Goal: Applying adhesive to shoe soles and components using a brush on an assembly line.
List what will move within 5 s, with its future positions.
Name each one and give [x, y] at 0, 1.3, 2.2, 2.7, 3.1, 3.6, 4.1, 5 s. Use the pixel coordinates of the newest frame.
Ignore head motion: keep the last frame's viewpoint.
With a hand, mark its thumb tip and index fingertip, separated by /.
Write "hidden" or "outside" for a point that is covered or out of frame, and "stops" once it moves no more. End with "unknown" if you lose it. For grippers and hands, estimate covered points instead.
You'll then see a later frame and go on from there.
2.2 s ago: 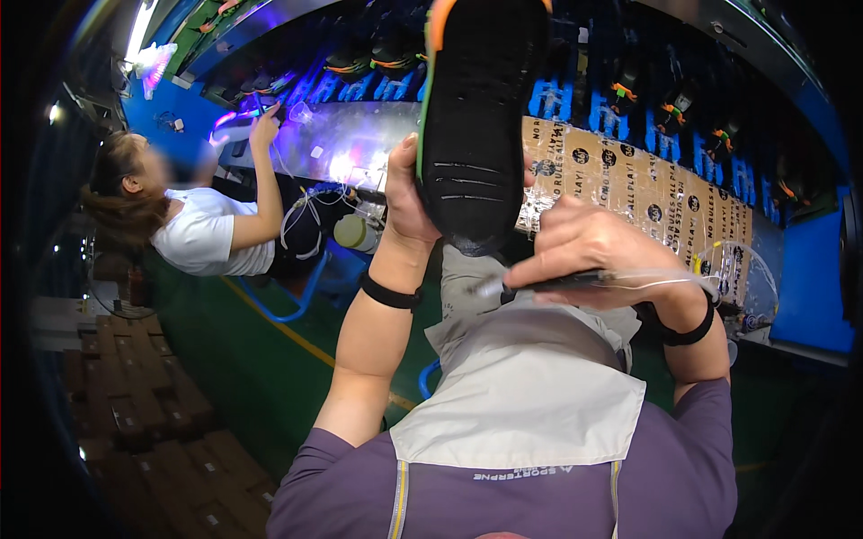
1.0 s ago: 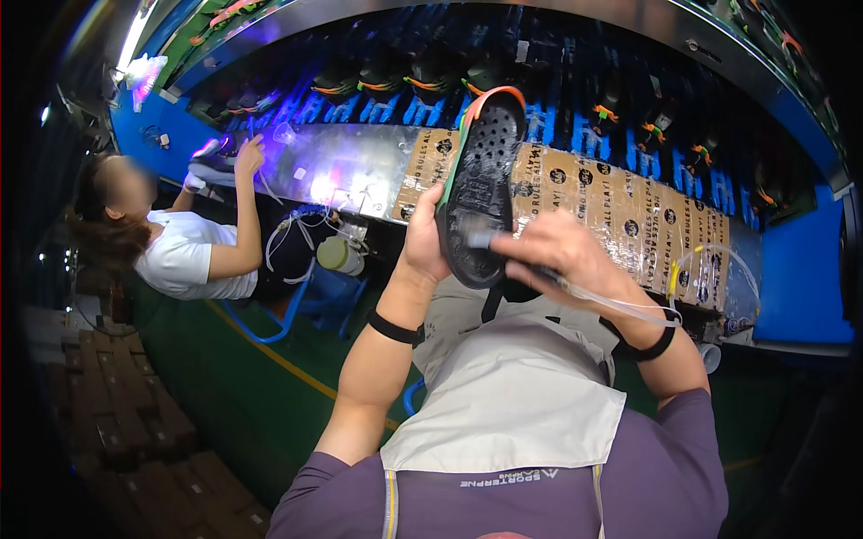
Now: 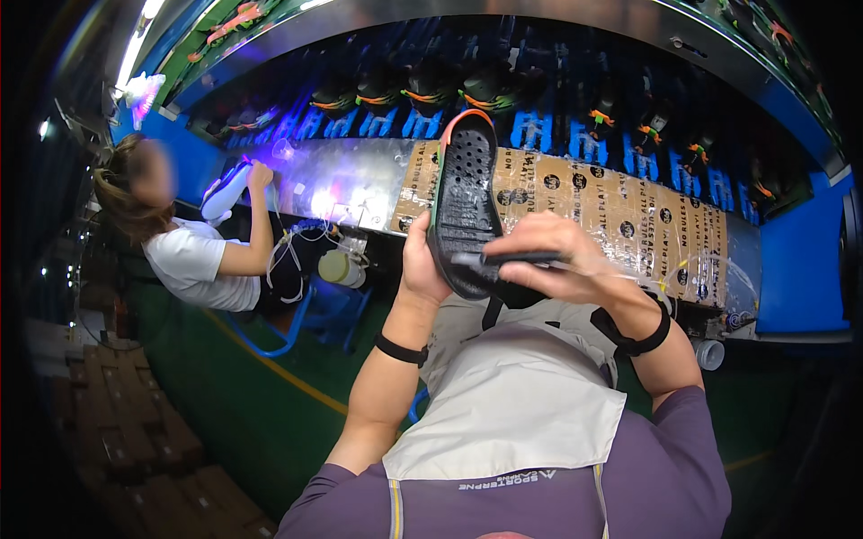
black glue brush with feed tube: [512, 257] [549, 228] [575, 203] [574, 206] [568, 202] [567, 206] [563, 210] [564, 196]
black sole with orange and green trim: [467, 205] [442, 194] [549, 46] outside stops
black sole with orange and green trim: hidden hidden hidden hidden hidden hidden outside [282, 30]
left hand: [426, 210]/[474, 201] [435, 224]/[433, 186] [444, 20]/[571, 20] [552, 160]/[561, 175] [488, 13]/[485, 2] outside [246, 23]/[242, 16] [303, 46]/[293, 38]
right hand: [506, 272]/[493, 250] [543, 230]/[537, 225] [570, 206]/[573, 187] [565, 205]/[570, 186] [567, 207]/[570, 189] [570, 214]/[571, 197] [564, 221]/[567, 204] [564, 200]/[560, 182]

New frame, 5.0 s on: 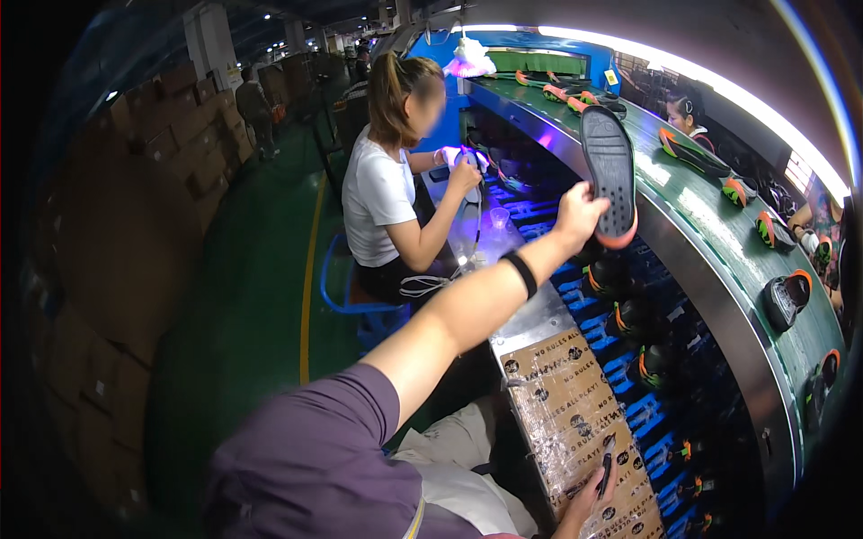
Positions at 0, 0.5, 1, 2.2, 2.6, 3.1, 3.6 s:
black glue brush with feed tube: [605, 466] [600, 475] [574, 435] [546, 440] [535, 446] [500, 462] [524, 476]
black sole with orange and green trim: [610, 175] [533, 394] [533, 440] [530, 436] [529, 411] [529, 365] [551, 350]
left hand: [608, 203]/[608, 187] [535, 393]/[552, 391] [520, 394]/[558, 421] [523, 389]/[559, 413] [519, 367]/[556, 387] [509, 330]/[561, 374] [528, 297]/[591, 354]
right hand: [602, 469]/[614, 457] [598, 476]/[600, 469] [565, 430]/[567, 421] [538, 439]/[547, 423] [520, 453]/[529, 433] [492, 466]/[496, 449] [510, 480]/[514, 457]

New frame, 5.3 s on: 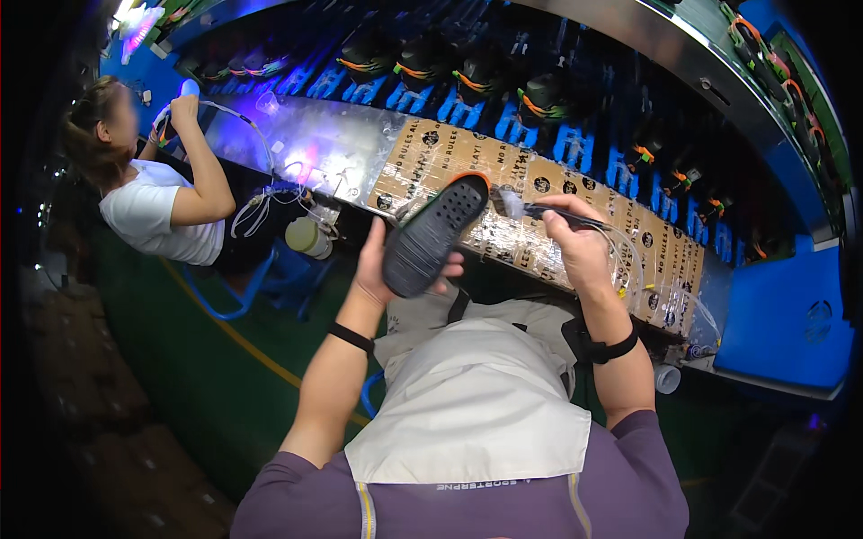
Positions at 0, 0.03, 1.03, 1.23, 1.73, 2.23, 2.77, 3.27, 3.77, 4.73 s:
black glue brush with feed tube: [550, 213] [546, 214] [510, 198] [481, 193] [497, 200] [455, 269] [468, 303] [488, 301] [492, 285] [559, 166]
black sole with orange and green trim: [434, 234] [439, 240] [477, 222] [474, 227] [465, 219] [435, 192] [417, 175] [421, 141] [485, 152] [466, 227]
left hand: [372, 209]/[442, 216] [383, 221]/[452, 232] [441, 220]/[494, 210] [430, 228]/[479, 214] [429, 223]/[486, 212] [394, 208]/[449, 193] [367, 185]/[452, 170] [342, 153]/[451, 142] [415, 130]/[476, 142] [432, 207]/[487, 222]
right hand: [543, 216]/[536, 206] [537, 216]/[530, 208] [502, 202]/[502, 187] [475, 199]/[475, 174] [484, 210]/[481, 182] [459, 278]/[443, 260] [469, 312]/[450, 291] [480, 311]/[457, 289] [490, 302]/[468, 279] [549, 172]/[543, 162]

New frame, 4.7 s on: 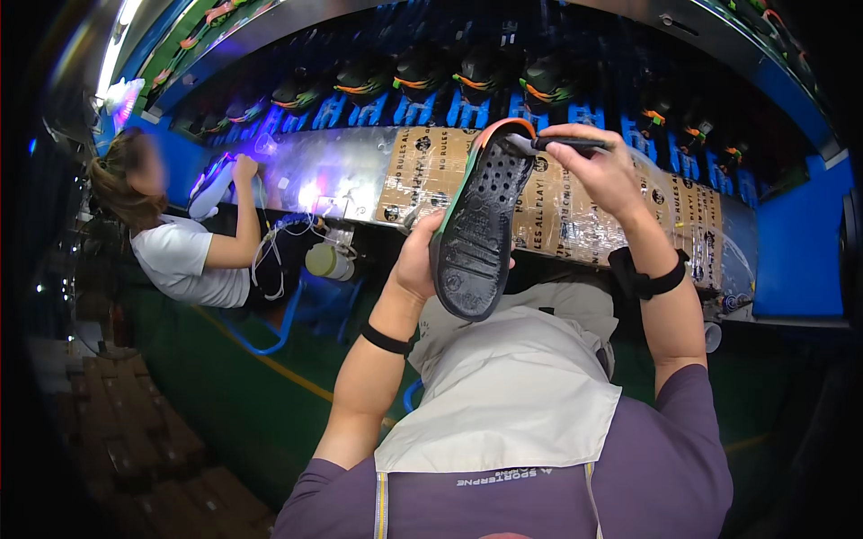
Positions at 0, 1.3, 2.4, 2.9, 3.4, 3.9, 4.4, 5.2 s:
black glue brush with feed tube: [560, 143] [528, 211] [561, 186] [555, 188] [552, 194] [553, 201] [554, 198] [574, 190]
black sole with orange and green trim: [481, 220] [440, 188] outside outside stops
black sole with orange and green trim: hidden hidden hidden hidden hidden outside outside [435, 184]
left hand: [446, 207]/[503, 211] [437, 223]/[426, 176] outside outside outside [237, 7]/outside outside [421, 173]/[441, 157]
right hand: [551, 151]/[544, 142] [522, 214]/[517, 206] [558, 192]/[561, 174] [552, 194]/[556, 172] [549, 203]/[553, 179] [550, 212]/[553, 187] [552, 206]/[554, 186] [564, 193]/[558, 182]

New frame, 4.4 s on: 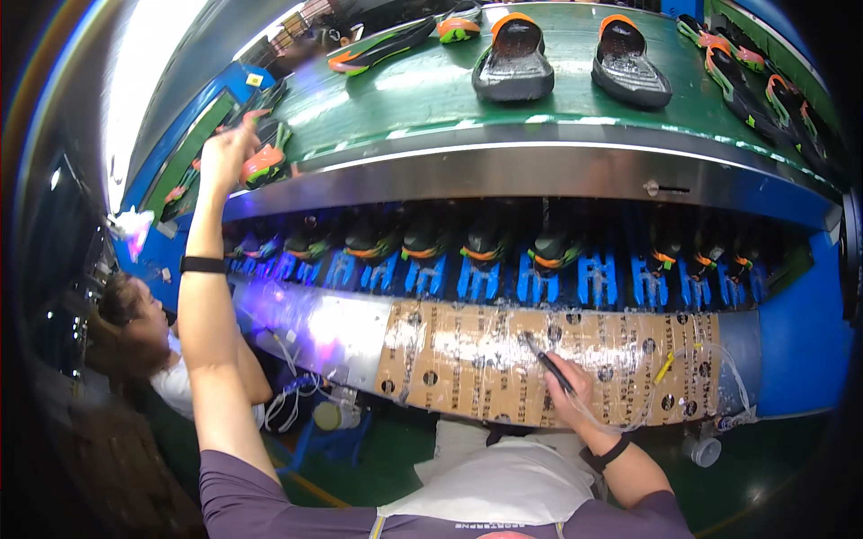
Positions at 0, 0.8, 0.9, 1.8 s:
black glue brush with feed tube: [552, 368] [566, 374] [548, 376] [477, 379]
black sole with orange and green trim: [266, 156] [437, 366] [447, 384] [474, 407]
left hand: [254, 129]/[251, 145] [422, 360]/[442, 339] [425, 376]/[453, 352] [424, 384]/[470, 365]
right hand: [549, 376]/[552, 356] [556, 378]/[552, 366] [539, 380]/[535, 367] [463, 384]/[462, 369]

